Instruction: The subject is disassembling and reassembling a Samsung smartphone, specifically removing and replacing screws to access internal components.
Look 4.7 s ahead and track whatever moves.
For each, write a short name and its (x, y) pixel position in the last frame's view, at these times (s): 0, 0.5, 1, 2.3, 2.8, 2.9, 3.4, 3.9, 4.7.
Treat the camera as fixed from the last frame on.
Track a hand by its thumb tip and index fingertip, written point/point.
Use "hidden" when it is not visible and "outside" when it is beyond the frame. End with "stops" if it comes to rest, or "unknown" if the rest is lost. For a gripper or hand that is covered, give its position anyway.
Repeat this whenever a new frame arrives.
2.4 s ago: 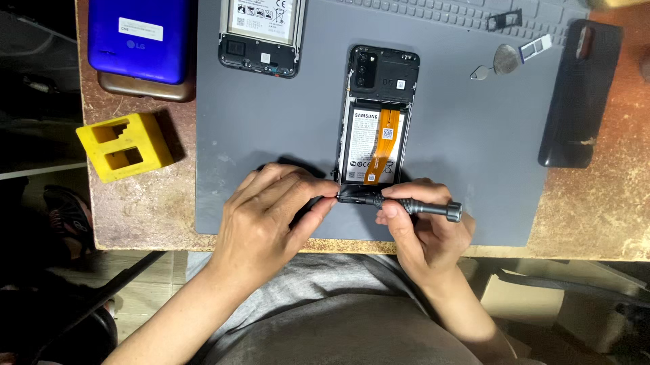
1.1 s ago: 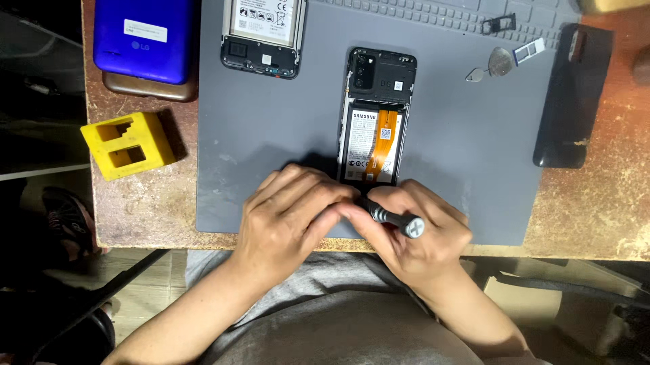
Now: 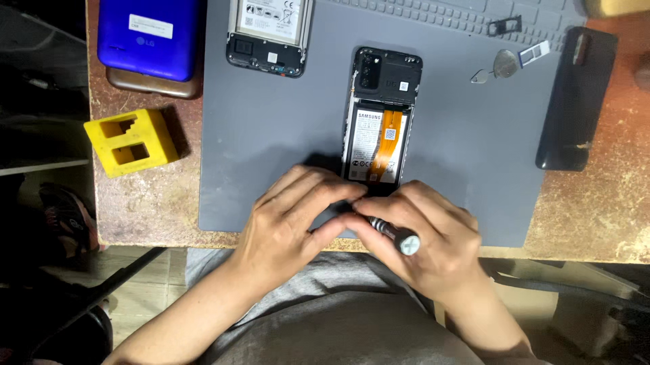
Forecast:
dark metal precision screwdriver: (387, 229) (373, 230) (380, 231) (385, 194) (415, 194) (422, 194) (435, 197) (437, 203) (434, 214)
left hand: (356, 217)/(359, 192) (363, 230)/(363, 193) (354, 206)/(353, 194) (317, 182)/(318, 169) (321, 184)/(322, 171) (331, 192)/(332, 179) (363, 203)/(370, 192) (368, 200)/(367, 192) (370, 197)/(366, 191)
right hand: (347, 220)/(359, 209) (368, 227)/(372, 201) (370, 225)/(373, 206) (355, 195)/(374, 181) (385, 197)/(393, 185) (399, 193)/(405, 186) (429, 193)/(421, 191) (426, 198)/(423, 195) (416, 213)/(422, 203)

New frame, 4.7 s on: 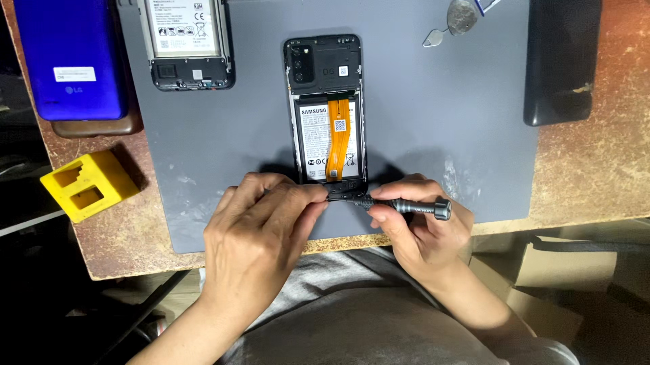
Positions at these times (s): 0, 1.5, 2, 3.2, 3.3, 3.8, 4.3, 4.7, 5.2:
dark metal precision screwdriver: (398, 205) (399, 213) (398, 216) (350, 238) (352, 224) (359, 213) (374, 199) (342, 199) (344, 195)
left hand: (322, 199)/(315, 194) (320, 204)/(324, 201) (319, 199)/(321, 199) (319, 212)/(323, 198) (324, 228)/(327, 188) (308, 223)/(299, 188) (259, 202)/(254, 185) (253, 197)/(250, 186) (253, 197)/(252, 186)
right hand: (377, 207)/(385, 194) (372, 213)/(392, 202) (370, 215)/(386, 201) (316, 234)/(321, 213) (315, 229)/(332, 211) (325, 206)/(351, 203) (331, 204)/(354, 188) (311, 199)/(326, 187) (314, 196)/(327, 185)

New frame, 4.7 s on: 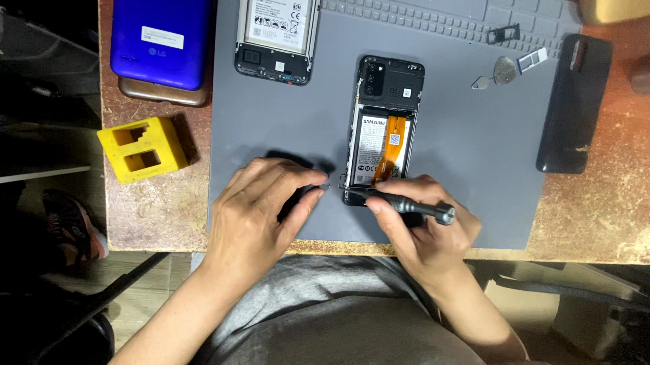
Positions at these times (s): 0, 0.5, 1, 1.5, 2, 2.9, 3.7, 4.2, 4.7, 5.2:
dark metal precision screwdriver: (404, 204) (401, 201) (463, 209) (453, 208) (451, 206) (452, 203) (456, 211) (454, 212) (456, 214) (461, 200)
left hand: (321, 188)/(320, 177) (321, 188)/(322, 178) (366, 200)/(369, 192) (382, 207)/(382, 199) (386, 203)/(384, 198) (386, 208)/(385, 202) (390, 205)/(383, 204) (390, 201)/(384, 205) (387, 203)/(384, 201) (380, 193)/(379, 191)
right hand: (373, 199)/(392, 190) (371, 198)/(386, 189) (443, 203)/(445, 200) (434, 203)/(436, 203) (430, 201)/(436, 201) (430, 201)/(432, 198) (430, 206)/(439, 201) (431, 207)/(438, 207) (430, 207)/(438, 204) (443, 204)/(439, 193)

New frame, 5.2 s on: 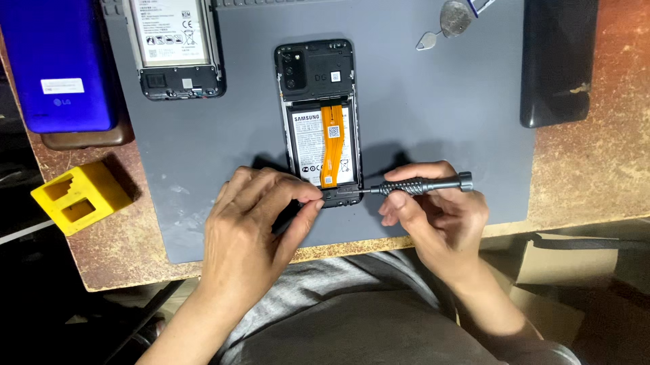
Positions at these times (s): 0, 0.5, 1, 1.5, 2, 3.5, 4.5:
dark metal precision screwdriver: (415, 187) (410, 184) (407, 183) (383, 220) (364, 224) (408, 191) (369, 196)
left hand: (316, 199)/(313, 197) (317, 195)/(315, 197) (322, 196)/(320, 198) (345, 217)/(332, 191) (335, 212)/(336, 191) (243, 202)/(235, 184) (256, 204)/(256, 190)
right hand: (394, 196)/(391, 182) (389, 189)/(390, 177) (387, 189)/(388, 179) (351, 204)/(387, 207) (324, 233)/(344, 209) (384, 181)/(396, 176) (348, 203)/(360, 186)

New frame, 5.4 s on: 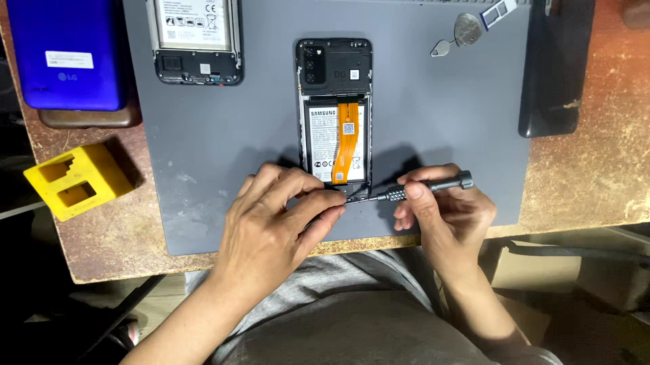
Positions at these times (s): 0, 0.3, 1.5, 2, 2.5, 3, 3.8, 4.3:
dark metal precision screwdriver: (416, 189) (416, 187) (416, 185) (415, 185) (414, 184) (414, 185) (419, 206) (417, 221)
right hand: (411, 184)/(407, 185) (409, 183)/(408, 184) (408, 183)/(406, 181) (408, 182)/(405, 179) (410, 180)/(404, 178) (408, 182)/(402, 179) (409, 202)/(415, 194) (393, 220)/(449, 217)

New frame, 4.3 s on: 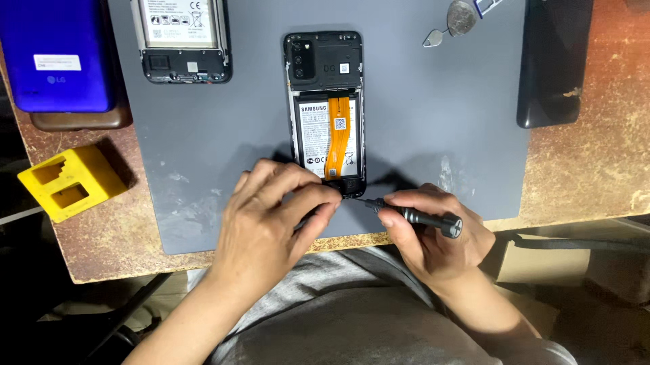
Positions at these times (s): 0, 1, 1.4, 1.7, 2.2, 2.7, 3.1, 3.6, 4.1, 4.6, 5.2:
dark metal precision screwdriver: (410, 215) (409, 220) (411, 222) (411, 220) (416, 224) (408, 222) (392, 227) (383, 221) (380, 222) (376, 219) (384, 232)
left hand: (333, 199)/(331, 197) (334, 196)/(332, 195) (333, 196)/(331, 196) (334, 195)/(332, 194) (337, 194)/(331, 199) (334, 196)/(330, 194) (354, 209)/(343, 195) (349, 210)/(342, 192) (333, 206)/(338, 196) (334, 204)/(335, 198) (335, 209)/(344, 194)
right hand: (387, 215)/(441, 210) (385, 212)/(402, 201) (390, 215)/(404, 203) (389, 216)/(410, 207) (393, 216)/(404, 203) (385, 219)/(415, 211) (351, 226)/(381, 208) (346, 223)/(375, 204) (339, 216)/(372, 203) (336, 225)/(366, 205) (345, 226)/(342, 212)

